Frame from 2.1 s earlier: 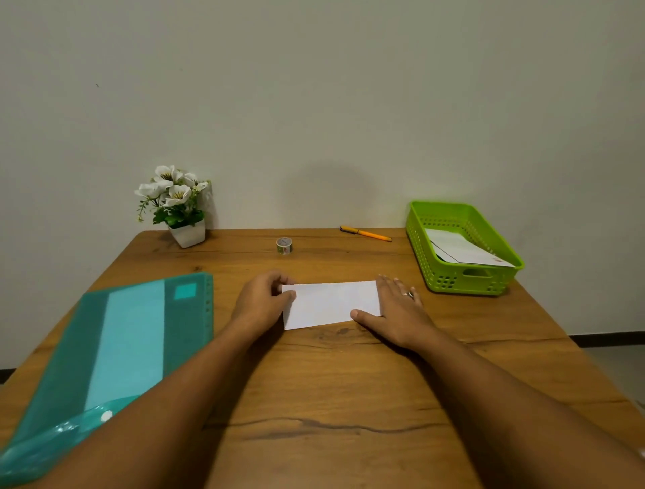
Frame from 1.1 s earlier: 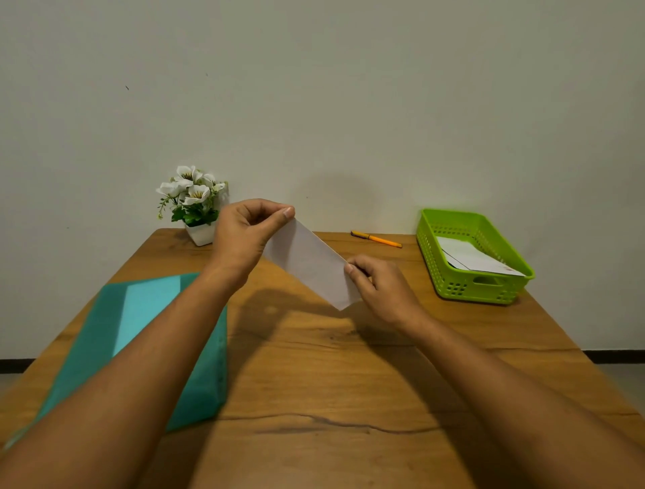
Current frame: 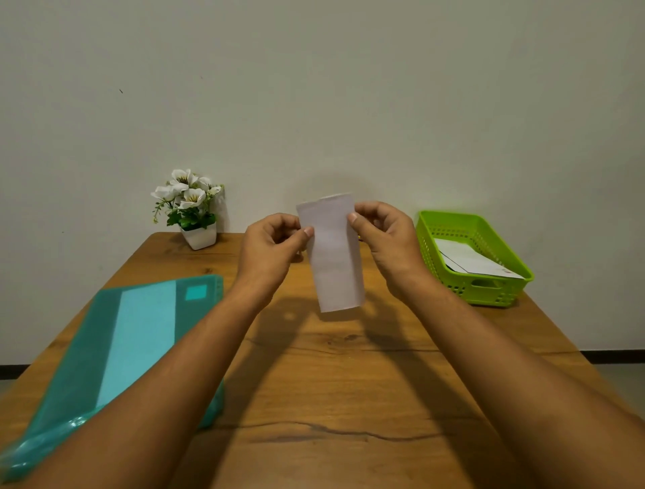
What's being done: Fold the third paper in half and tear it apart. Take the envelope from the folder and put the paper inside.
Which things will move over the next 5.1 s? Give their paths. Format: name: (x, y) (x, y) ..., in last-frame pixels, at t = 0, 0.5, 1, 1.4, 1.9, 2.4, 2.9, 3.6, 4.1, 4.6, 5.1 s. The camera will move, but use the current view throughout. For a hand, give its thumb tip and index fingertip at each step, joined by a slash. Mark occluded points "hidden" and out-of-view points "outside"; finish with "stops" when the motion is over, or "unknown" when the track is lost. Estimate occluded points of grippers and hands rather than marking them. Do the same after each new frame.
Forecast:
folded white paper: (334, 254) (334, 273) (324, 271) (313, 281) (341, 301) (339, 291) stops
teal plastic folder: (131, 350) (131, 350) (131, 350) (131, 350) (131, 350) (131, 350) (131, 350) (131, 350) (138, 357) (131, 368) (130, 369)
left hand: (308, 228)/(305, 229) (319, 217)/(320, 220) (300, 215)/(299, 223) (270, 239)/(272, 246) (313, 302)/(313, 284) (315, 297)/(313, 277) (316, 297)/(312, 276) (238, 299)/(237, 275) (92, 386)/(119, 390) (114, 440)/(131, 391) (96, 399)/(106, 400)
right hand: (352, 215)/(350, 209) (328, 225)/(319, 230) (335, 245)/(329, 254) (367, 279)/(362, 290) (387, 281)/(381, 271) (321, 296)/(321, 276) (374, 293)/(376, 275) (280, 301)/(279, 282) (146, 382)/(159, 391) (135, 438)/(139, 384) (132, 419)/(133, 397)

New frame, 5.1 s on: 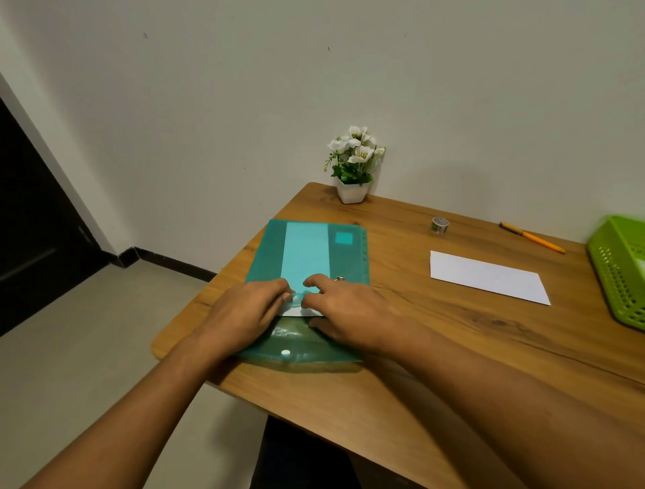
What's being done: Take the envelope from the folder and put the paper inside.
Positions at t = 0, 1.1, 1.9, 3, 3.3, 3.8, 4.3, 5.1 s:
long white envelope: (305, 264) (321, 279) (356, 176) (398, 233) (422, 216) (428, 241) (424, 246) (409, 239)
left hand: (288, 293)/(289, 298) (299, 313)/(299, 291) (310, 287)/(293, 299) (383, 250)/(390, 218) (429, 241)/(438, 228) (430, 258)/(440, 239) (472, 285)/(463, 261) (452, 266)/(447, 271)
right hand: (308, 318)/(306, 303) (319, 306)/(319, 308) (410, 154)/(394, 152) (439, 244)/(435, 236) (474, 258)/(482, 244) (486, 266)/(491, 260) (480, 269)/(483, 264) (485, 288)/(499, 264)

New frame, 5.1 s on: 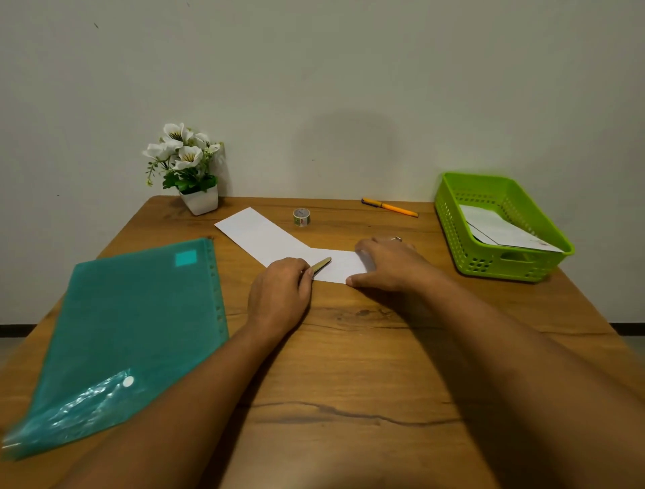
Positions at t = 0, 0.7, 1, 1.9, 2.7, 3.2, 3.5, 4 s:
folded white paper: (353, 265) (387, 290) (378, 293) (355, 305) (335, 291) (330, 286) stops
long white envelope: (270, 242) (268, 243) (266, 244) (269, 244) (287, 244) stops
right hand: (346, 279)/(358, 247) (384, 281)/(388, 270) (380, 280)/(375, 265) (360, 293)/(352, 289) (337, 281)/(339, 283) (348, 301)/(351, 285) (347, 295)/(353, 278) (336, 287)/(347, 269)

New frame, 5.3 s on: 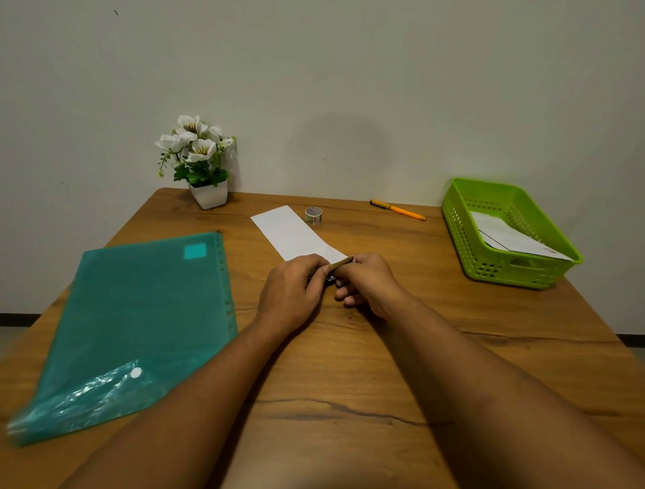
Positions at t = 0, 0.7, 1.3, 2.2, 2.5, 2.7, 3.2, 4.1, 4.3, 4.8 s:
long white envelope: (297, 238) (308, 231) (346, 176) (349, 218) (346, 224) (345, 226) (357, 229) (370, 295) stops
left hand: (325, 264)/(329, 264) (316, 230)/(316, 205) (314, 139)/(322, 136) (333, 138)/(331, 95) (340, 144)/(345, 137) (338, 147)/(341, 142) (315, 154)/(299, 174) (290, 279)/(282, 293) (295, 277)/(284, 276) (285, 299)/(292, 288)
right hand: (331, 270)/(334, 272) (356, 224)/(354, 230) (375, 159)/(369, 155) (373, 153)/(391, 102) (362, 147)/(358, 145) (361, 146)/(359, 150) (371, 162)/(371, 169) (316, 273)/(309, 274) (316, 274)/(305, 266) (310, 280)/(305, 268)

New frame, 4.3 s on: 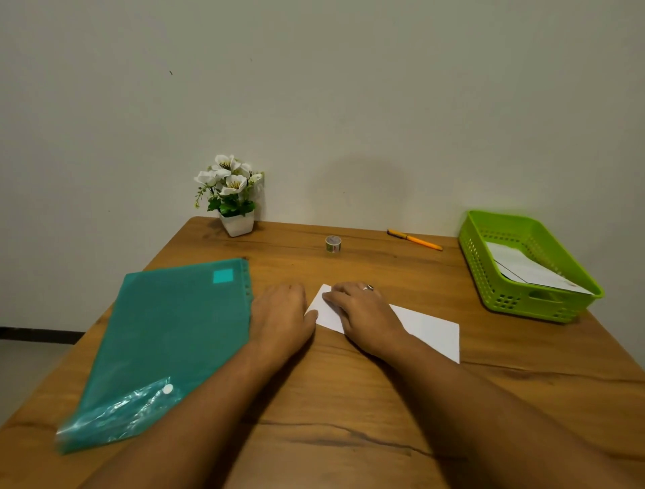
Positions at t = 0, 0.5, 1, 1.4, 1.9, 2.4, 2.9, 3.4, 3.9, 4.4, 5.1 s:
long white envelope: (388, 323) (387, 323) (381, 322) (379, 320) (380, 321) (379, 320) (378, 322) (381, 320) (366, 298) (367, 295) (362, 293)
left hand: (316, 303)/(305, 302) (306, 324)/(313, 313) (306, 327)/(311, 319) (307, 327)/(313, 319) (306, 325)/(312, 319) (307, 327)/(311, 319) (306, 327)/(311, 320) (306, 326)/(311, 319) (307, 321)/(310, 311) (321, 293)/(318, 270) (324, 293)/(320, 271)
right hand: (335, 301)/(325, 292) (330, 306)/(325, 295) (325, 323)/(310, 315) (331, 298)/(321, 292) (327, 294)/(316, 291) (324, 316)/(312, 315) (319, 320)/(309, 316) (324, 297)/(314, 280) (320, 315)/(320, 289) (331, 306)/(334, 281) (386, 288)/(401, 266)

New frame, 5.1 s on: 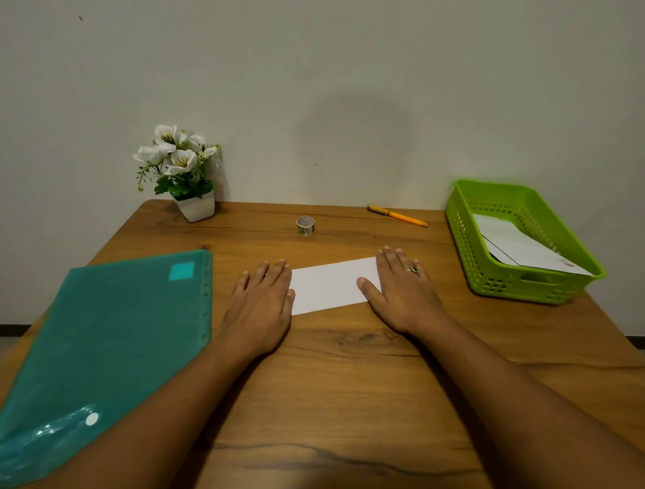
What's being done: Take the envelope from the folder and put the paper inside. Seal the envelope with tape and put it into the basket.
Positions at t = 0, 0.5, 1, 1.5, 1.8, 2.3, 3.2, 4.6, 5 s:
small tape roll: (305, 225) (305, 225) (305, 225) (305, 225) (313, 226) (337, 284) (346, 288) (345, 289) (344, 294)
left hand: (291, 286)/(288, 260) (322, 279)/(308, 250) (316, 281)/(306, 251) (304, 231)/(301, 209) (313, 226)/(312, 225) (339, 288)/(330, 293) (343, 293)/(339, 287) (342, 295)/(346, 291) (338, 289)/(341, 298)
right hand: (363, 276)/(381, 248) (361, 275)/(381, 247) (329, 288)/(341, 256) (369, 275)/(386, 248) (368, 275)/(386, 247) (372, 279)/(381, 264) (352, 295)/(351, 294) (350, 296)/(358, 285) (353, 299)/(354, 293)

